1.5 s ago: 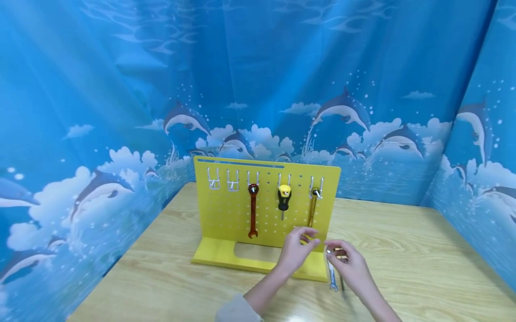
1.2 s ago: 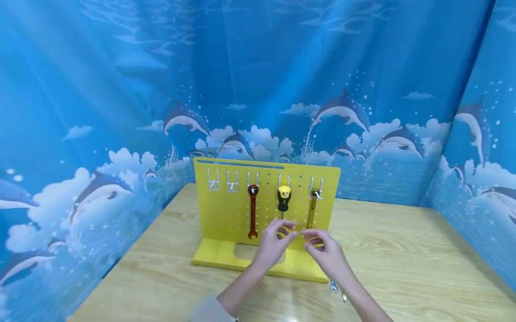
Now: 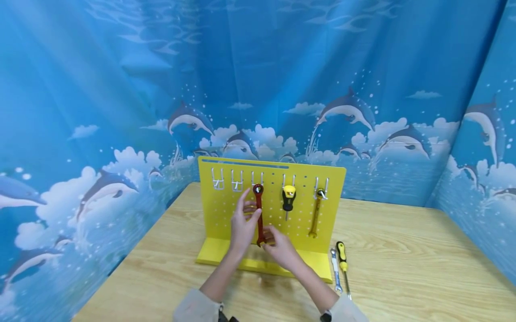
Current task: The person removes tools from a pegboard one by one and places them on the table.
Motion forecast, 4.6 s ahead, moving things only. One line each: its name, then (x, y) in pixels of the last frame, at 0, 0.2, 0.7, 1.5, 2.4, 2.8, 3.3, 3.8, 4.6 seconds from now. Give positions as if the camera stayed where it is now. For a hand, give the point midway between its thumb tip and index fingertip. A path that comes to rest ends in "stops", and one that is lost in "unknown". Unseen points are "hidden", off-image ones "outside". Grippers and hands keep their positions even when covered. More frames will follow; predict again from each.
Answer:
red combination wrench: (260, 216) (261, 219) (262, 223) (266, 227) (293, 231) (312, 235) (334, 241) (348, 248) (358, 255)
left hand: (254, 200) (255, 198) (257, 199) (259, 202) (289, 205) (310, 208) (332, 215) (346, 221) (354, 228)
right hand: (261, 238) (262, 243) (264, 248) (268, 254) (293, 260) (310, 264) (331, 270) (345, 278) (359, 281)

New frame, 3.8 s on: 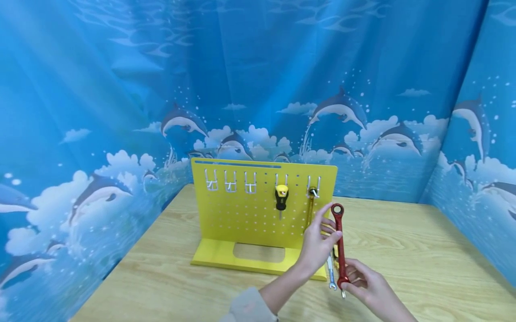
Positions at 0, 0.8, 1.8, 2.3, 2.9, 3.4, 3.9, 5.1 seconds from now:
red combination wrench: (340, 245) (354, 250) (352, 258) (353, 260) (353, 261) (353, 263) (353, 264) (342, 269)
left hand: (338, 218) (347, 226) (345, 237) (347, 243) (350, 245) (349, 247) (348, 250) (351, 244)
right hand: (338, 275) (352, 277) (351, 284) (353, 285) (354, 285) (355, 285) (355, 286) (357, 282)

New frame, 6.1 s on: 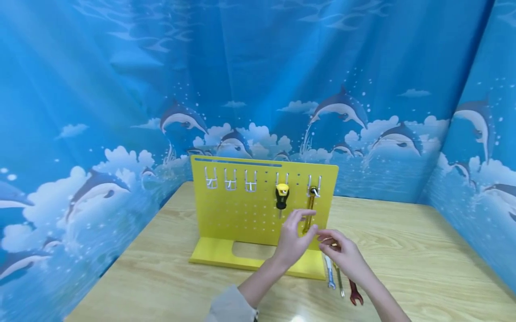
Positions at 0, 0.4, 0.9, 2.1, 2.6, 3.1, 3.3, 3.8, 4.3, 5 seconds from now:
stubby black and yellow screwdriver: (281, 199) (281, 199) (282, 199) (289, 205) (300, 208) (320, 215) (330, 218) (351, 228) (359, 236) (359, 250)
left hand: (316, 220) (281, 200) (282, 193) (287, 198) (300, 201) (321, 208) (331, 211) (352, 220) (360, 228) (360, 243)
right hand: (317, 239) (289, 221) (283, 215) (291, 223) (303, 227) (323, 232) (332, 235) (352, 243) (360, 250) (362, 266)

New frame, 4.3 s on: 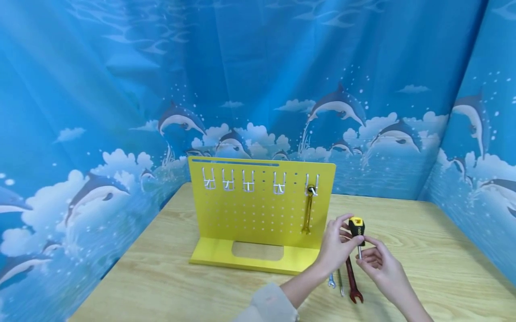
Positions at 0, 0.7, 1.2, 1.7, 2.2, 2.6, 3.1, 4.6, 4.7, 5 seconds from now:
stubby black and yellow screwdriver: (358, 234) (358, 248) (359, 255) stops
left hand: (358, 227) (359, 241) (360, 247) (360, 249) (358, 250) (357, 250) (356, 246) (309, 207) stops
right hand: (359, 249) (361, 265) (362, 270) (363, 271) (364, 272) (363, 271) (365, 265) (312, 225) (311, 225) (313, 233)

